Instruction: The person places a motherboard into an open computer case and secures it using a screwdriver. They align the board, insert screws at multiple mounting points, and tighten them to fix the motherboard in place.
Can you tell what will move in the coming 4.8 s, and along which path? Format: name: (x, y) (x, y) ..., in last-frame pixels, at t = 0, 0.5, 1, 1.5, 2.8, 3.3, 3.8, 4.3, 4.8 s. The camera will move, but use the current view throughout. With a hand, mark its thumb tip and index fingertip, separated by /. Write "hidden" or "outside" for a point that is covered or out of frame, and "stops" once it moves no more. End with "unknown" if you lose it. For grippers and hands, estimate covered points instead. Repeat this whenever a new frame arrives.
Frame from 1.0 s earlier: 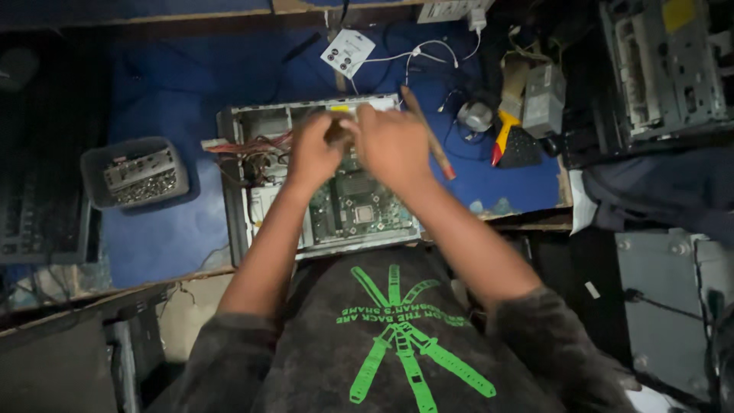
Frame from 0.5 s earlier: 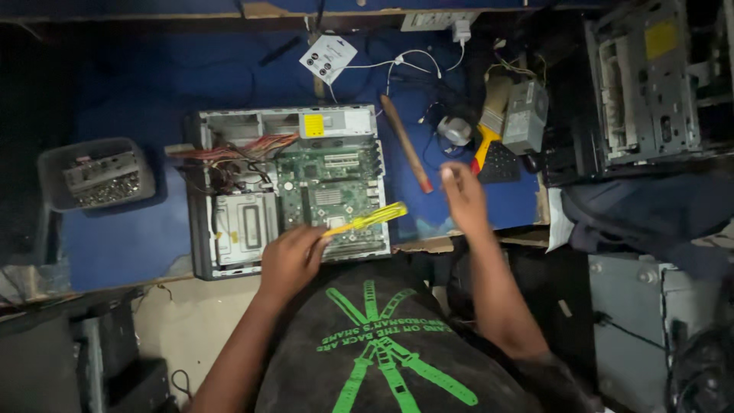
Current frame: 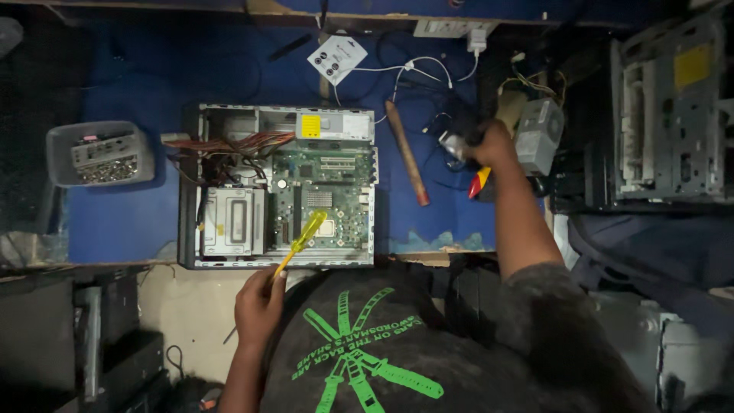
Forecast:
yellow screwdriver: (300, 242) (298, 242) (270, 227) (252, 218) stops
black CPU cooler fan: (458, 141) (442, 158) (417, 195) (328, 226) (319, 231) stops
left hand: (283, 274)/(277, 268) (281, 274)/(277, 268) (256, 264)/(256, 255) (250, 254)/(251, 245) stops
right hand: (455, 156)/(470, 132) (428, 175)/(453, 137) (400, 221)/(441, 178) (339, 251)/(335, 200) (332, 254)/(328, 204) stops

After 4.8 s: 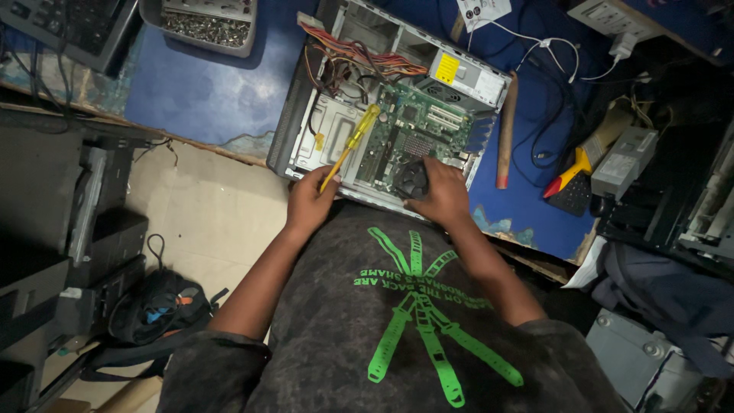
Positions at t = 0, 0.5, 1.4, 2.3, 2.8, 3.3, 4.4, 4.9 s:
yellow screwdriver: (351, 146) (351, 144) (432, 151) (632, 281) (521, 218) (504, 211) (508, 221) (497, 231)
left hand: (337, 178)/(335, 171) (337, 177)/(334, 168) (389, 177)/(394, 165) (441, 185)/(450, 175) (465, 212)/(468, 207) (448, 205)/(453, 201) (440, 215)/(452, 205) (434, 211)/(446, 209)
right hand: (408, 207)/(426, 156) (408, 206)/(425, 157) (467, 171)/(477, 136) (640, 284)/(662, 285) (509, 220)/(524, 207) (493, 216)/(504, 200) (495, 227)/(514, 203) (476, 227)/(503, 221)

